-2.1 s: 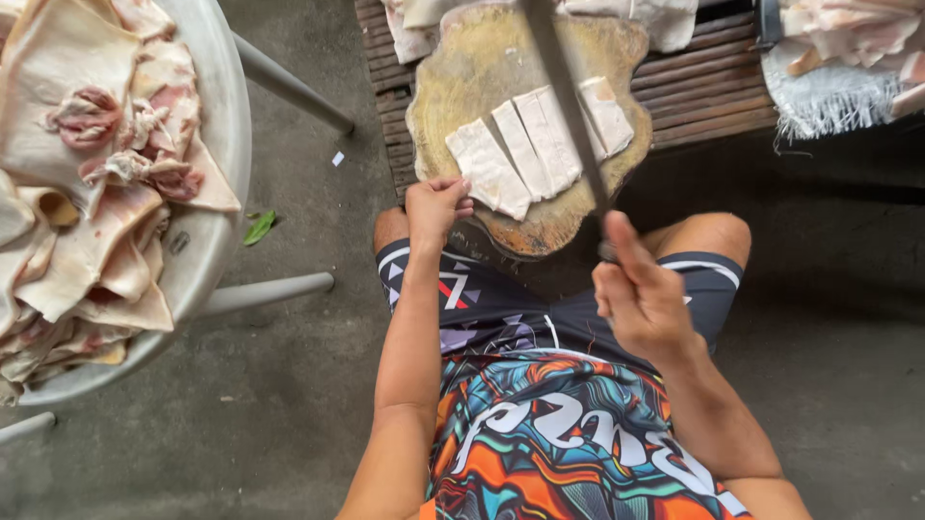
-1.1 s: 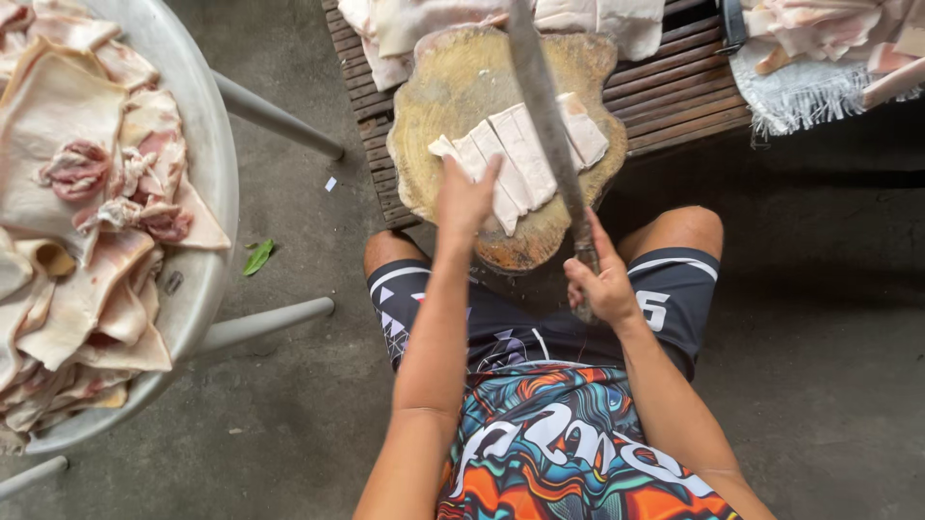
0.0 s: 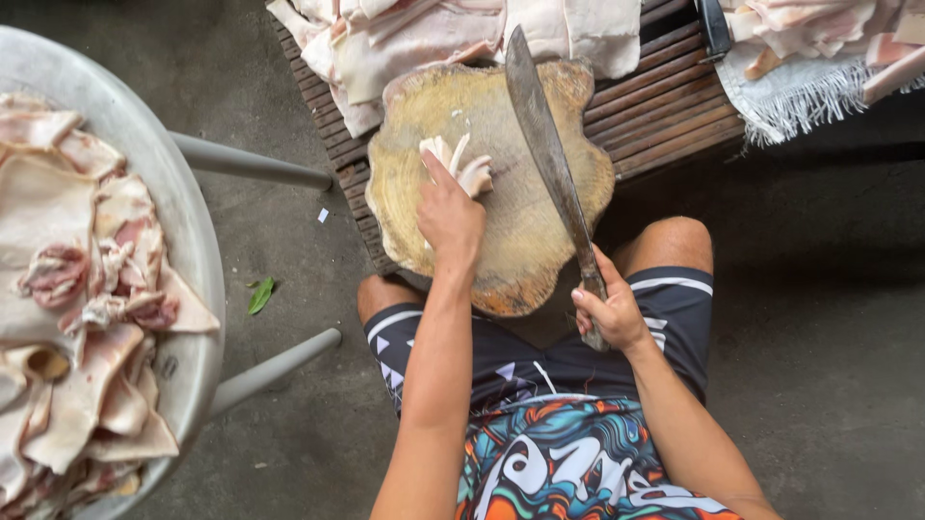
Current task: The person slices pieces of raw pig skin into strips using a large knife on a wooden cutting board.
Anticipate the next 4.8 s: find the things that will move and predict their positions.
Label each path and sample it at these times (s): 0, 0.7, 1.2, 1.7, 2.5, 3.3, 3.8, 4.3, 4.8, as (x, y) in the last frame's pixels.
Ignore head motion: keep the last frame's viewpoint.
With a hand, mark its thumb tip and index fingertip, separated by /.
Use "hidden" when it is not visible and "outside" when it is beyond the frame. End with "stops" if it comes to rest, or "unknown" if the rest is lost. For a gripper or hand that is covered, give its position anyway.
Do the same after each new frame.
large knife: (556, 173) (561, 178) outside outside (698, 34) (523, 181) (665, 142) (561, 192) (534, 185)
bunch of pig skin strips: (457, 168) (472, 194) outside hidden hidden hidden hidden hidden hidden
rectangular sheet of pig skin: (601, 33) (601, 33) (601, 33) (585, 31) (567, 200) (491, 211) (483, 201) (488, 212) (476, 207)
left hand: (468, 195)/(418, 151) (500, 189)/(458, 167) outside (602, 13)/(565, 15) (538, 164)/(535, 145) (435, 242)/(438, 222) (434, 229)/(427, 206) (432, 237)/(426, 218) (418, 235)/(415, 222)
right hand: (573, 293)/(584, 236) (603, 294)/(601, 242) outside outside (719, 195)/(739, 128) (575, 290)/(577, 244) (635, 311)/(668, 285) (594, 292)/(596, 247) (571, 291)/(572, 247)

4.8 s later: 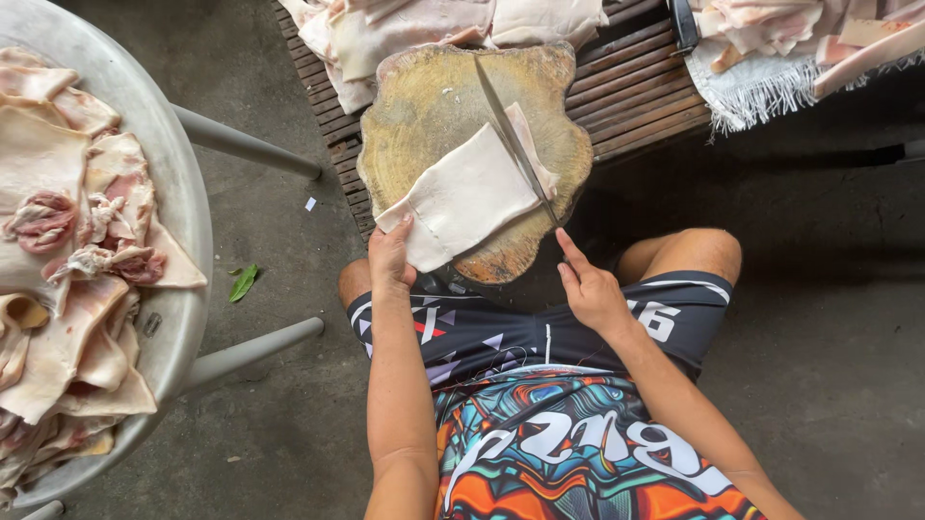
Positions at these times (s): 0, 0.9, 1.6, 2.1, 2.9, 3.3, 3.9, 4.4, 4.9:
large knife: (523, 156) (564, 153) (513, 146) (516, 144) (502, 149) (467, 158) (492, 187) (457, 184) (573, 167)
rectangular sheet of pig skin: (465, 191) (466, 192) (471, 191) (479, 187) (469, 195) (474, 189) (479, 193) stops
left hand: (408, 211)/(405, 199) (415, 210)/(409, 192) (425, 201)/(419, 187) (425, 203)/(421, 190) (424, 193)/(427, 183) (426, 197)/(428, 187) (431, 198)/(431, 185) (424, 216)/(427, 211) (423, 215)/(425, 210)
right hand: (557, 261)/(558, 216) (589, 299)/(607, 253) (556, 271)/(558, 229) (571, 286)/(575, 237) (546, 275)/(547, 235) (539, 283)/(532, 239) (546, 282)/(543, 242) (523, 294)/(519, 261) (573, 328)/(591, 308)

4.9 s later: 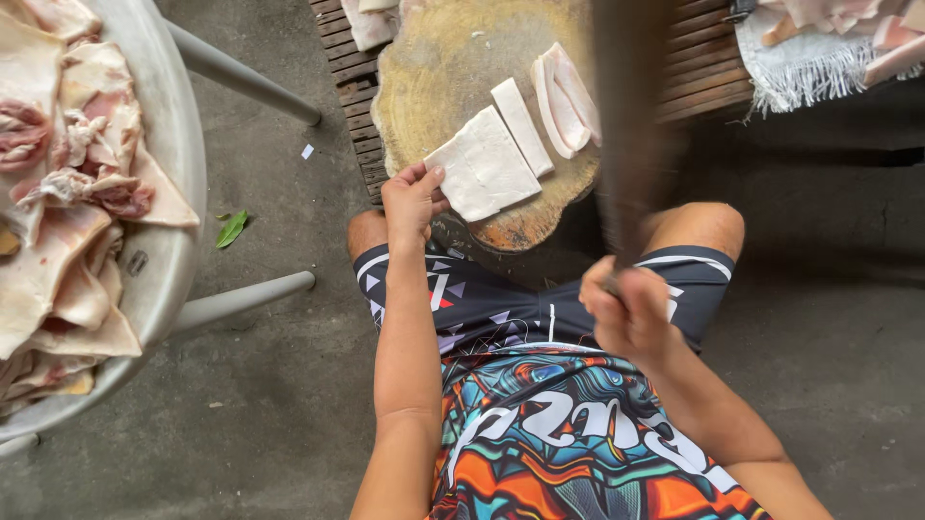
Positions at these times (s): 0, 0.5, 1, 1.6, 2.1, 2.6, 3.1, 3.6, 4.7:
large knife: (630, 123) (561, 114) (494, 126) (473, 165) (675, 97) (617, 118) (578, 148) (581, 174) (638, 128)
rectangular sheet of pig skin: (506, 149) (510, 142) (523, 129) (520, 129) (566, 96) (525, 102) (539, 155) (549, 178) (581, 174)
left hand: (438, 169)/(440, 164) (441, 163)/(442, 155) (441, 161)/(443, 157) (437, 174)/(434, 168) (619, 75)/(521, 42) (516, 131)/(482, 63) (524, 175)/(518, 129) (553, 185)/(525, 137) (591, 170)/(581, 139)
right hand: (601, 300)/(632, 280) (600, 277)/(615, 224) (560, 257)/(560, 210) (543, 272)/(539, 230) (623, 232)/(670, 177) (599, 246)/(635, 189) (591, 255)/(583, 237) (603, 264)/(593, 262) (696, 220)/(684, 216)

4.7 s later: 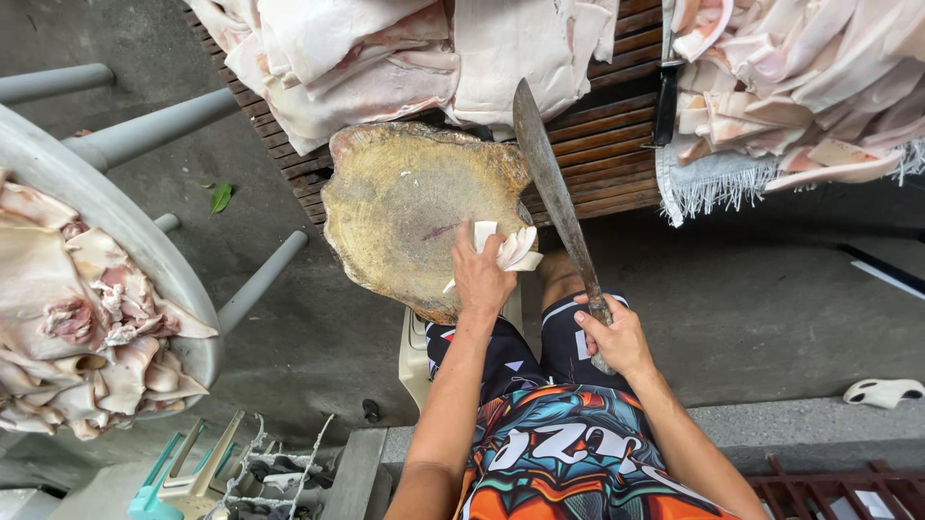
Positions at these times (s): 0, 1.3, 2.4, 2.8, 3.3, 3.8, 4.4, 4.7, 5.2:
large knife: (559, 209) (591, 154) (501, 209) (452, 233) (456, 261) (465, 234) (525, 352) (454, 255) (433, 238)
ragged-edged sheet of pig skin: (510, 65) (504, 42) (435, 237) (431, 228) (426, 229) (435, 226) (433, 227) (430, 220) (436, 220)
left hand: (509, 261)/(502, 238) (515, 86)/(443, 70) (394, 240)/(391, 214) (384, 229)/(384, 212) (380, 231)/(379, 217) (391, 222)/(392, 206) (386, 227)/(389, 215) (382, 221)/(384, 209) (392, 229)/(392, 212)
right hand: (578, 317)/(575, 304) (584, 306)/(586, 294) (498, 302)/(501, 283) (482, 310)/(484, 287) (486, 333)/(488, 338) (493, 318)/(498, 301) (509, 402)/(525, 429) (485, 317)/(484, 305) (474, 310)/(472, 285)

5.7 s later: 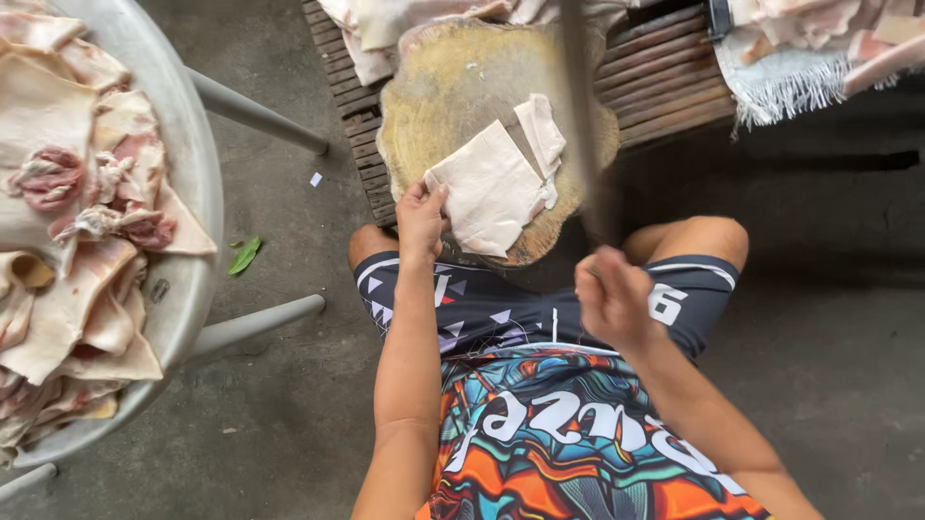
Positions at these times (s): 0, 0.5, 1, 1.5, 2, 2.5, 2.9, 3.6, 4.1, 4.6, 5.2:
large knife: (584, 123) (527, 158) (522, 155) (490, 166) (494, 181) (538, 159) (514, 146) (513, 160) (540, 158) (503, 166) (471, 182)
ragged-edged sheet of pig skin: (491, 182) (429, 179) (486, 200) (485, 204) (486, 205) (470, 182) (504, 171) (479, 189) (515, 172) (524, 154) (523, 152)
left hand: (445, 185)/(443, 175) (399, 174)/(396, 155) (453, 212)/(435, 198) (447, 210)/(447, 200) (446, 206)/(445, 193) (452, 202)/(454, 189) (449, 181)/(440, 165) (453, 183)/(452, 168) (456, 203)/(453, 200) (457, 187)/(457, 183) (440, 199)/(445, 195)
right hand: (581, 270)/(605, 242) (564, 247)/(573, 204) (563, 260)/(565, 218) (545, 280)/(543, 235) (542, 282)/(540, 242) (567, 240)/(571, 198) (560, 265)/(562, 218) (563, 262)/(564, 220) (575, 310)/(597, 277) (547, 265)/(545, 222) (530, 290)/(527, 250)

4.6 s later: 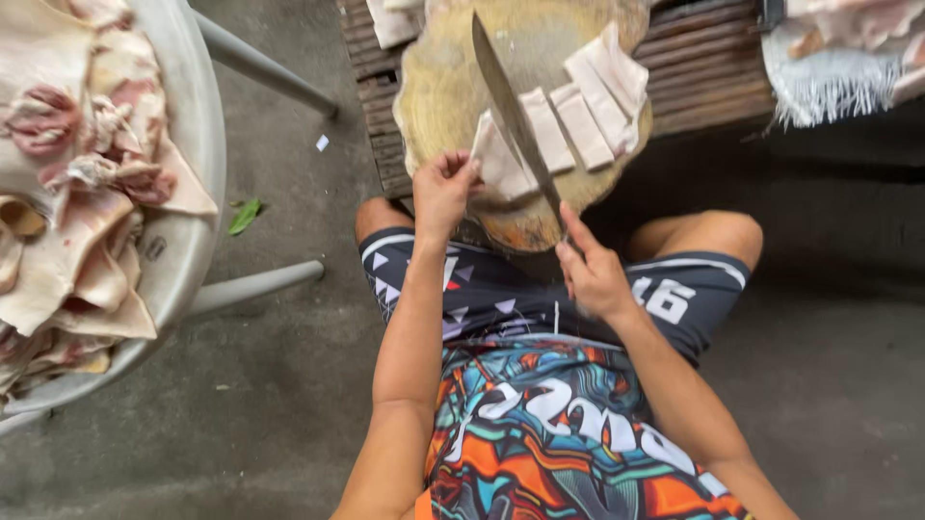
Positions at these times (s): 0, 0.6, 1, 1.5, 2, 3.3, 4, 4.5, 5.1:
large knife: (526, 144) (492, 158) (532, 141) (488, 155) (497, 170) (501, 147) (476, 160) (552, 113) (708, 97)
ragged-edged sheet of pig skin: (549, 133) (548, 131) (574, 116) stops
left hand: (475, 162)/(475, 158) (455, 174)/(461, 170) (482, 195)/(487, 179) (389, 204)/(393, 200) (479, 168)/(456, 141) (477, 212)/(472, 200) (473, 210)/(466, 202) (479, 169)/(473, 156) (595, 84)/(654, 67)
right hand: (562, 253)/(565, 207) (542, 277)/(544, 236) (571, 255)/(575, 211) (566, 265)/(557, 226) (571, 275)/(567, 231) (565, 299)/(573, 258) (543, 292)/(541, 252) (579, 260)/(589, 216) (646, 226)/(692, 184)

